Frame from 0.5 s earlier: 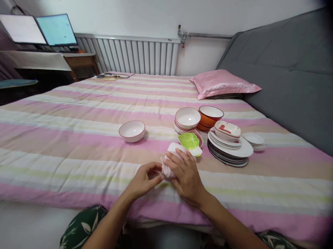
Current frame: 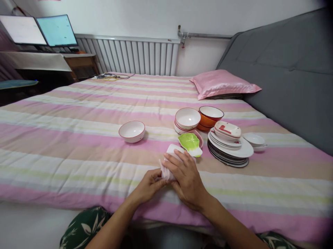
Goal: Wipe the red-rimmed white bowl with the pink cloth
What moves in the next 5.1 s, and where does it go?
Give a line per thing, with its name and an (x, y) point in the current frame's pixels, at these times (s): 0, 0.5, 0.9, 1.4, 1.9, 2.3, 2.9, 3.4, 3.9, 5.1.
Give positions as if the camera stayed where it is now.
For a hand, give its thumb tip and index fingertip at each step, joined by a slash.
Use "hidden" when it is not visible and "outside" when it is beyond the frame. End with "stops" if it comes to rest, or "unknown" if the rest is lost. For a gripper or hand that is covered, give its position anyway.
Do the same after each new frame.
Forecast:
red-rimmed white bowl with flower pattern: (176, 160) (174, 160) (173, 166) (173, 166) (174, 172) (175, 170) (176, 175) (174, 164) (174, 164) (172, 165)
pink cloth: (168, 171) (166, 170) (170, 171) (167, 175) (173, 167) (166, 177) (181, 159) (165, 175) (170, 171) (192, 158)
left hand: (171, 179)/(172, 180) (173, 182)/(173, 178) (172, 185)/(176, 182) (172, 186)/(172, 188) (173, 190)/(177, 187) (172, 192)/(173, 193) (175, 195)/(178, 195) (172, 185)/(173, 177) (173, 184)/(174, 182) (157, 160)/(163, 155)
right hand: (172, 176)/(163, 163) (173, 177)/(162, 162) (176, 176)/(168, 161) (174, 180)/(162, 167) (173, 174)/(169, 158) (171, 184)/(160, 171) (180, 165)/(176, 153) (171, 181)/(160, 168) (175, 175)/(165, 161) (192, 160)/(192, 148)

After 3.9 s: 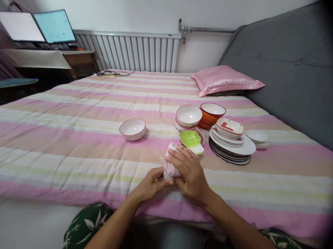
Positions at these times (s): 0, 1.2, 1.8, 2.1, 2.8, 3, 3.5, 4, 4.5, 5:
red-rimmed white bowl with flower pattern: (175, 161) (172, 162) (174, 167) stops
pink cloth: (171, 168) (194, 155) (192, 153) (171, 160) (177, 165) (176, 162) (179, 154) (172, 158) (173, 165) (168, 166)
left hand: (174, 181)/(175, 179) (158, 157)/(164, 152) (173, 177)/(161, 153) (178, 187)/(163, 154) (178, 187)/(165, 154) (179, 186)/(165, 154) (178, 187)/(164, 154) (177, 187)/(164, 154) (177, 187)/(165, 155) (174, 182)/(168, 156)
right hand: (176, 172)/(166, 158) (194, 156)/(193, 145) (191, 151)/(192, 145) (178, 165)/(170, 157) (185, 169)/(177, 163) (182, 165)/(176, 157) (186, 158)/(177, 149) (177, 165)/(171, 157) (177, 169)/(174, 163) (174, 172)/(163, 161)

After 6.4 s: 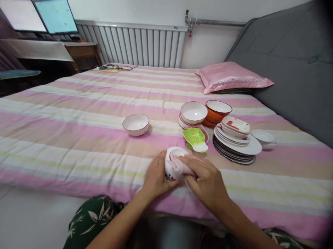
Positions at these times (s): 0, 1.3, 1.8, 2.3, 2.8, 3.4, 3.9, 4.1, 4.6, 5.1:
red-rimmed white bowl with flower pattern: (177, 165) (178, 163) (179, 165) (185, 167) (188, 170) (185, 167) (187, 171) (188, 171) (186, 168) (184, 167)
pink cloth: (182, 168) (183, 182) (204, 169) (205, 154) (199, 160) (203, 165) (190, 160) (187, 166) (184, 172) (187, 175)
left hand: (180, 182)/(169, 152) (175, 176)/(170, 152) (182, 183)/(170, 150) (185, 186)/(178, 157) (185, 186)/(183, 162) (185, 186)/(176, 157) (186, 188)/(182, 166) (186, 187)/(180, 166) (179, 181)/(171, 159) (172, 175)/(172, 155)
right hand: (190, 170)/(178, 157) (193, 188)/(178, 177) (207, 165)/(206, 157) (205, 155)/(203, 144) (200, 168)/(193, 156) (203, 163)/(199, 155) (195, 169)/(186, 155) (191, 176)/(179, 163) (179, 192)/(170, 183) (181, 196)/(171, 190)

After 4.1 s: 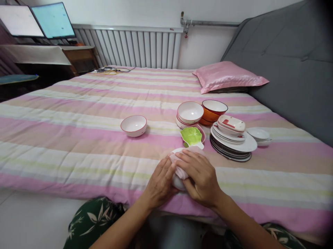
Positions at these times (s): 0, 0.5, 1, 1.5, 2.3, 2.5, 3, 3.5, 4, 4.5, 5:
red-rimmed white bowl with flower pattern: (184, 169) (182, 167) (180, 166) (179, 164) (185, 168) (191, 173) (191, 177) (188, 172) (184, 169) (182, 168) (178, 166)
pink cloth: (182, 165) (180, 171) (183, 173) (189, 177) (215, 155) (210, 160) (194, 158) (198, 151) (197, 153) (197, 154) (194, 156)
left hand: (182, 185)/(175, 165) (176, 179)/(167, 158) (170, 174)/(168, 154) (177, 180)/(168, 152) (184, 186)/(178, 160) (183, 185)/(188, 173) (179, 185)/(190, 177) (182, 186)/(183, 169) (182, 186)/(176, 162) (181, 185)/(171, 158) (181, 187)/(165, 154)
right hand: (186, 174)/(175, 162) (175, 190)/(167, 182) (178, 194)/(168, 189) (188, 198)/(178, 191) (221, 156)/(219, 145) (209, 162)/(206, 151) (193, 162)/(188, 152) (199, 154)/(193, 148) (197, 155)/(193, 148) (195, 158)/(192, 150) (194, 160)/(191, 151)

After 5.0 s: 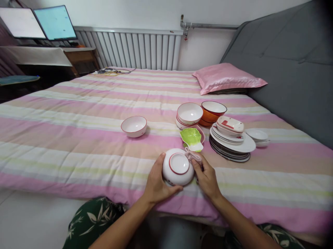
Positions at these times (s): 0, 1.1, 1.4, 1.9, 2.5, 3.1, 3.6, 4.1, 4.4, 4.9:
red-rimmed white bowl with flower pattern: (178, 167) (172, 158) (173, 158) (176, 162) (175, 162) (180, 162) (178, 165) (178, 169) (178, 167) (173, 161)
pink cloth: (194, 156) (183, 166) (182, 162) (193, 154) (187, 160) (192, 165) (198, 156) (187, 168) (180, 173) hidden
left hand: (181, 187)/(165, 154) (174, 167)/(160, 149) (176, 171)/(163, 149) (171, 177)/(165, 147) (178, 171)/(169, 152) (177, 178)/(173, 149) (172, 179)/(169, 154) (181, 180)/(173, 156) (177, 175)/(171, 155) (171, 174)/(165, 152)
right hand: (193, 161)/(190, 152) (183, 177)/(180, 163) (185, 168)/(180, 152) (190, 161)/(188, 148) (188, 169)/(182, 152) (192, 168)/(187, 159) (190, 159)/(191, 150) (188, 175)/(180, 164) (185, 188)/(169, 175) unknown

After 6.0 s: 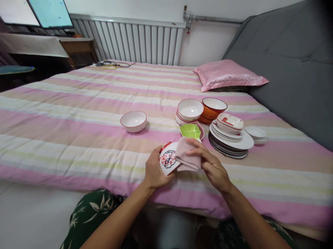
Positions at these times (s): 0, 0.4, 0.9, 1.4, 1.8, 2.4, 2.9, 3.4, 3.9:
red-rimmed white bowl with flower pattern: (173, 158) (175, 160) (181, 166) (176, 162) (181, 167) (182, 167) (181, 163) (180, 165) (181, 166)
pink cloth: (189, 154) (187, 157) (186, 155) (187, 158) (189, 167) (194, 160) (193, 161) (182, 167) (191, 163)
left hand: (173, 169)/(167, 146) (177, 170)/(167, 148) (180, 176)/(175, 154) (176, 172)/(169, 150) (180, 178)/(173, 154) (179, 178)/(173, 153) (181, 183)/(171, 149) (178, 179)/(176, 152) (177, 180)/(176, 152)
right hand: (198, 162)/(188, 156) (183, 172)/(184, 146) (184, 175)/(174, 159) (196, 166)/(184, 148) (188, 166)/(179, 157) (188, 158)/(185, 149) (190, 159)/(184, 150) (183, 166)/(171, 161) (187, 156)/(180, 152)

